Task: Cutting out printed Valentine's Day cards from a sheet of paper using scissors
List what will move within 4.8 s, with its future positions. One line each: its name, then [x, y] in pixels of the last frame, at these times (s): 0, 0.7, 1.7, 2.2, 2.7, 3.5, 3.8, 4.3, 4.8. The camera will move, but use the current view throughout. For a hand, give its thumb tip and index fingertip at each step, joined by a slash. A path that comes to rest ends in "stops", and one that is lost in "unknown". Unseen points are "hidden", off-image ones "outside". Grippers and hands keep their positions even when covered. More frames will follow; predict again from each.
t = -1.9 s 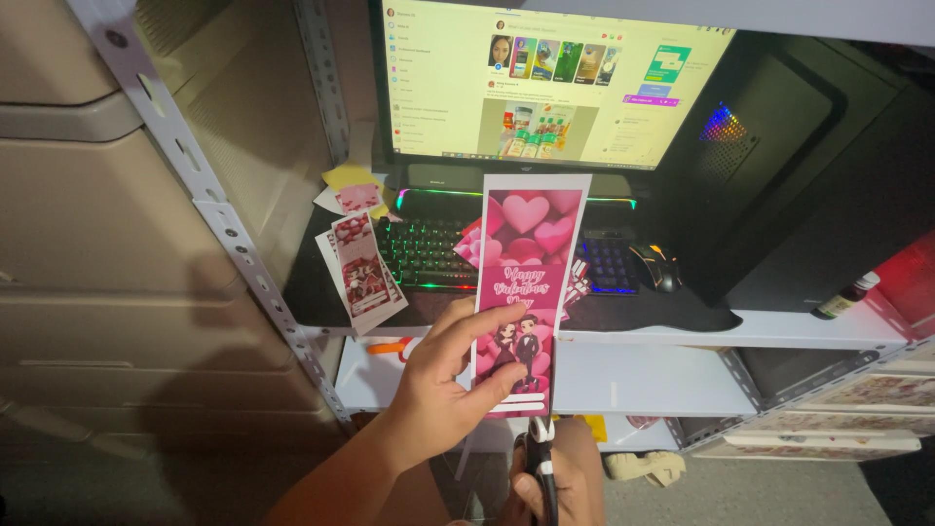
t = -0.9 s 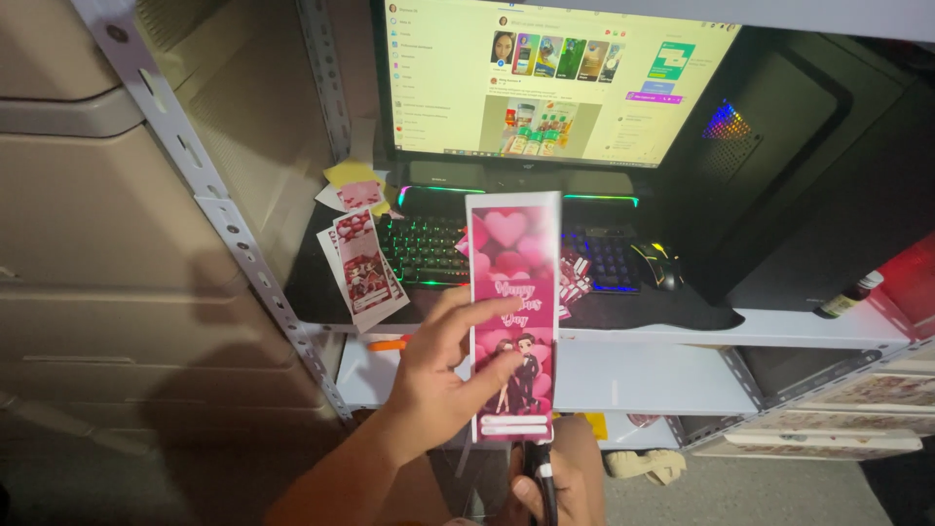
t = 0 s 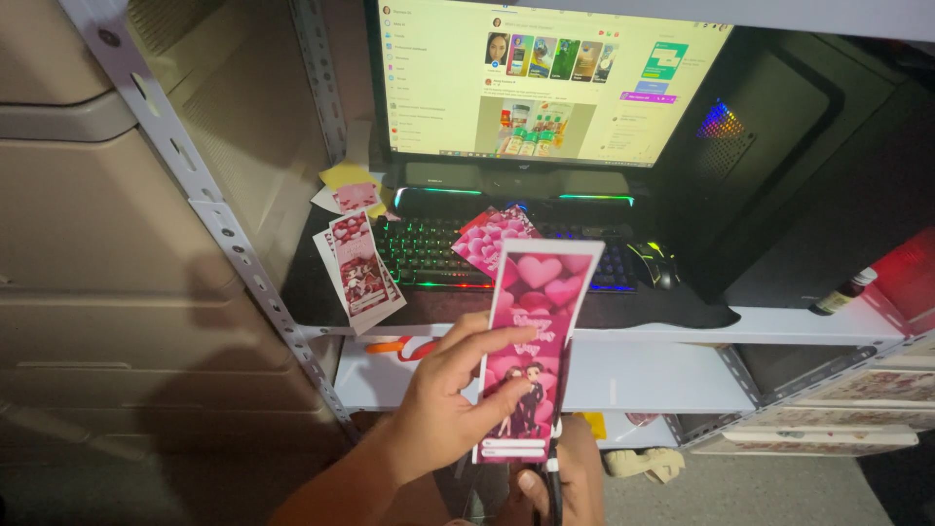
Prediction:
dark pink Valentine card: [529, 351] [531, 352] [524, 380] [533, 400] [530, 396] [534, 408] [539, 419] [510, 408] [486, 433]
black and white scissors: [552, 460] [552, 465] [554, 497] [561, 491] [557, 492] [560, 482] [566, 472] [557, 410] [633, 362]
left hand: [525, 378]/[528, 329] [528, 379]/[529, 332] [533, 383]/[532, 336] [542, 401]/[544, 352] [539, 398]/[541, 350] [542, 410]/[544, 362] [544, 424]/[551, 377] [515, 411]/[524, 358] [501, 442]/[534, 374]
right hand: [530, 471]/[504, 432] [527, 462]/[507, 416] [508, 438]/[498, 425] [521, 434]/[519, 397] [524, 439]/[510, 414] [537, 439]/[523, 420] [542, 441]/[525, 424] [530, 454]/[514, 453] [566, 392]/[580, 392]

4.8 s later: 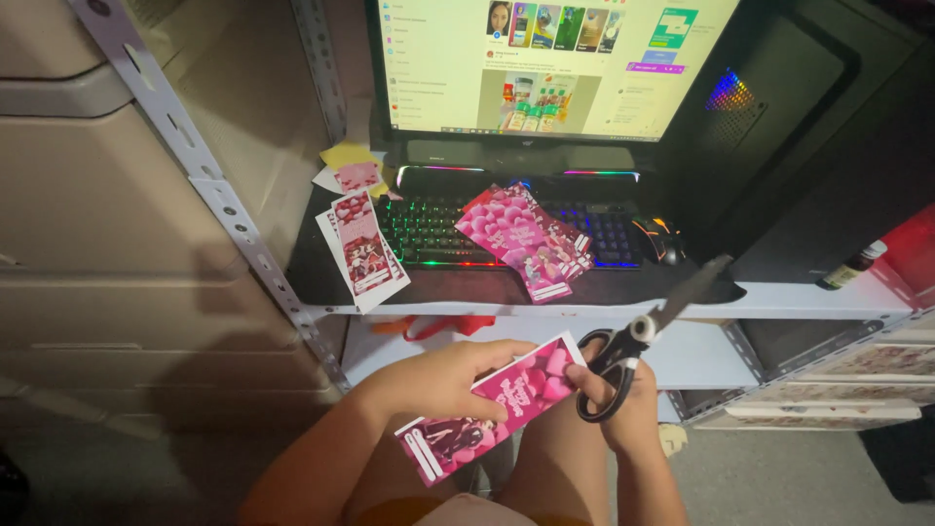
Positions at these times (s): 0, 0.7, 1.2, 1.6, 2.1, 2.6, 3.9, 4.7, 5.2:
dark pink Valentine card: [491, 408] [463, 286] [433, 273] [438, 301] stops
black and white scissors: [637, 338] [649, 361] [534, 405] [547, 384] [544, 383] [543, 383] [545, 379] stops
left hand: [505, 415]/[537, 350] [521, 324]/[509, 333] [509, 297]/[505, 278] [519, 320]/[508, 278] [519, 322]/[513, 284] stops
right hand: [570, 368]/[584, 367] [583, 372]/[585, 375] [521, 465]/[504, 465] [534, 438]/[511, 444] [533, 438]/[508, 434] [528, 435]/[509, 443] [536, 426]/[506, 437] [538, 426]/[520, 464] [543, 427]/[525, 465]

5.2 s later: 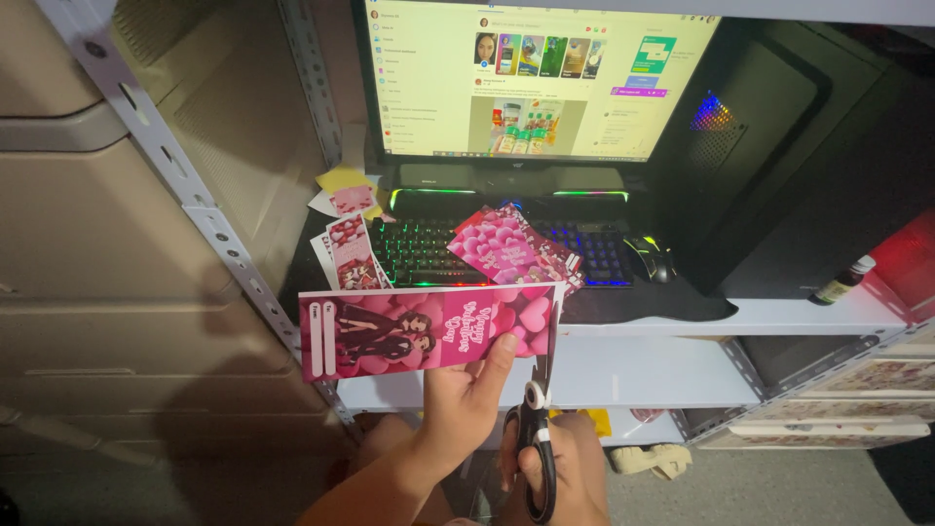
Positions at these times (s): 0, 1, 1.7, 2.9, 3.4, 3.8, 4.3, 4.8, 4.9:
dark pink Valentine card: [428, 329] [441, 333] [470, 260] [499, 256] [501, 256] [507, 257] stops
black and white scissors: [535, 400] [540, 403] [519, 421] [528, 420] [529, 421] stops
left hand: [510, 342]/[500, 304] [517, 353]/[507, 312] [466, 314]/[464, 283] [511, 362]/[513, 322] [512, 365]/[514, 322] [515, 367]/[519, 323] stops
right hand: [525, 447]/[513, 487] [536, 447]/[513, 489] [517, 471]/[489, 482] [526, 485]/[504, 476] [527, 481]/[505, 473] stops

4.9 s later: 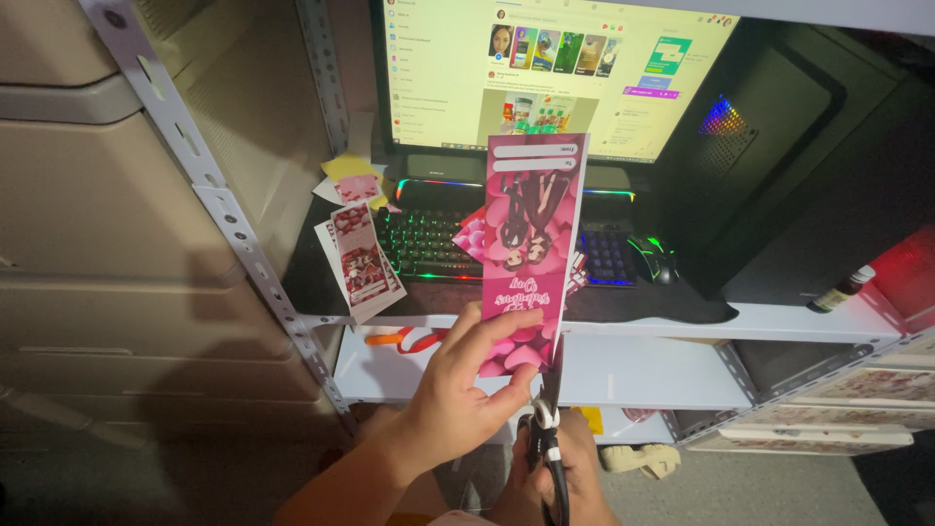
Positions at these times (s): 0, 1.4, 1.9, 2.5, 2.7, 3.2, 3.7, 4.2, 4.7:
dark pink Valentine card: [527, 254] [524, 254] [522, 255] [538, 272] [536, 272] [530, 298] [535, 303] [540, 312] [537, 311]
left hand: [529, 364]/[536, 318] [528, 359]/[535, 314] [528, 360]/[536, 314] [540, 380]/[547, 327] [538, 377]/[544, 327] [529, 350]/[525, 296] [531, 360]/[534, 307] [534, 372]/[536, 316] [532, 372]/[534, 317]

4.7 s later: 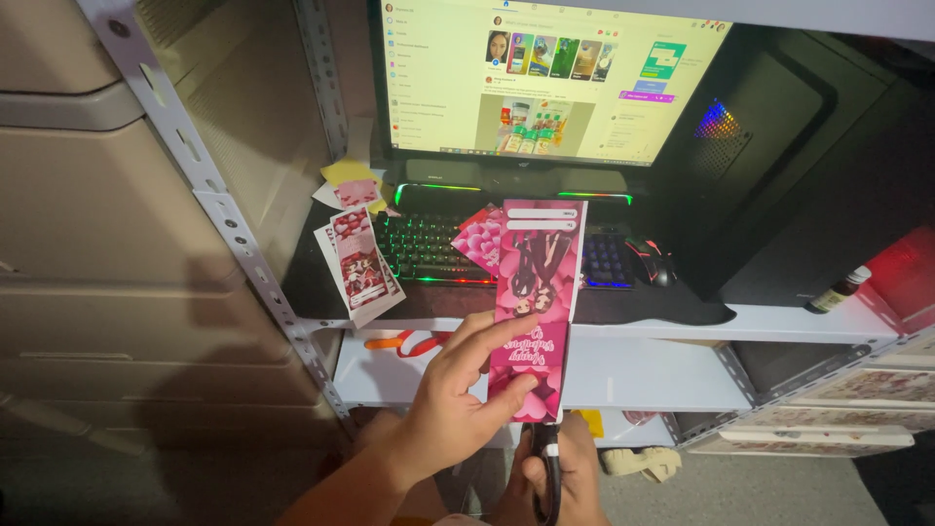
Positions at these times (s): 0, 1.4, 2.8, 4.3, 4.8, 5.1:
dark pink Valentine card: [535, 313] [539, 355] [533, 377] [533, 386] [533, 410] [530, 407]
black and white scissors: [546, 437] [554, 452] [551, 480] [554, 463] [560, 479] [568, 429]
left hand: [530, 373]/[532, 319] [536, 381]/[539, 339] [535, 376]/[538, 334] [540, 393]/[542, 345] [542, 384]/[544, 337] [540, 382]/[541, 335]
right hand: [534, 464]/[522, 464] [529, 460]/[513, 415] [515, 446]/[505, 410] [498, 448]/[493, 427] [523, 436]/[506, 406] [520, 433]/[505, 406]

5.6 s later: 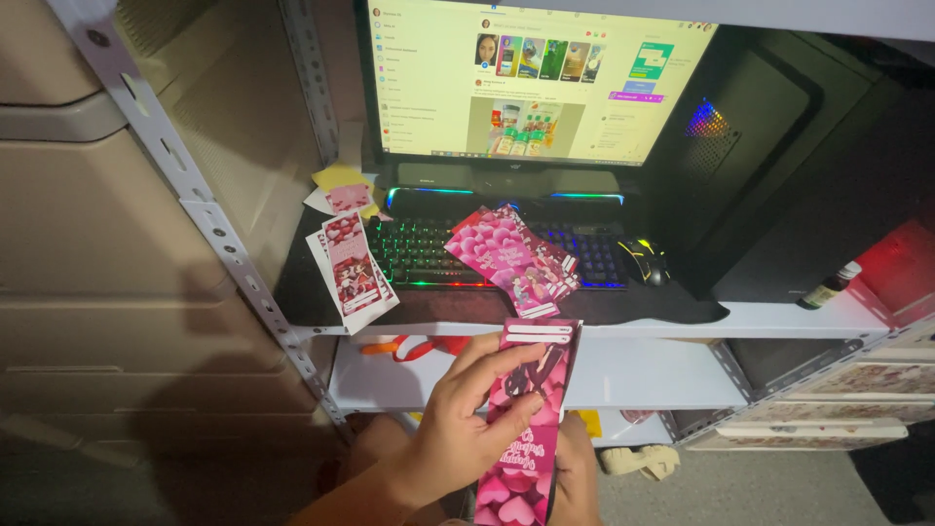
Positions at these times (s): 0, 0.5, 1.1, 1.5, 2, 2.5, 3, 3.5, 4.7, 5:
dark pink Valentine card: [524, 424] [526, 429] [520, 395] [498, 362] [482, 338] [486, 391] [499, 282] [515, 261] stops
black and white scissors: [573, 358] [573, 358] [610, 392] [632, 375] [631, 373] [608, 367] [618, 340] [604, 339] [560, 346] [548, 333]
light pink white-bordered Valentine card: [352, 267] [352, 267] [352, 267] [352, 267] [352, 267] [352, 267] [352, 267] [352, 267] [316, 242] [374, 205]
left hand: [536, 396]/[536, 349] [536, 400]/[537, 353] [512, 376]/[499, 318] [497, 352]/[451, 298] [479, 343]/[428, 294] [472, 385]/[469, 332] [500, 284]/[483, 234] [442, 284]/[408, 244] [322, 265]/[318, 257] [412, 271]/[405, 252]
right hand: [524, 434]/[505, 414] [524, 434]/[506, 431] [556, 435]/[545, 423] [566, 405]/[561, 407] [546, 393]/[564, 380] [545, 399]/[562, 393] [565, 368]/[564, 380] [559, 366]/[564, 369] [519, 384]/[523, 393] [500, 369]/[510, 362]

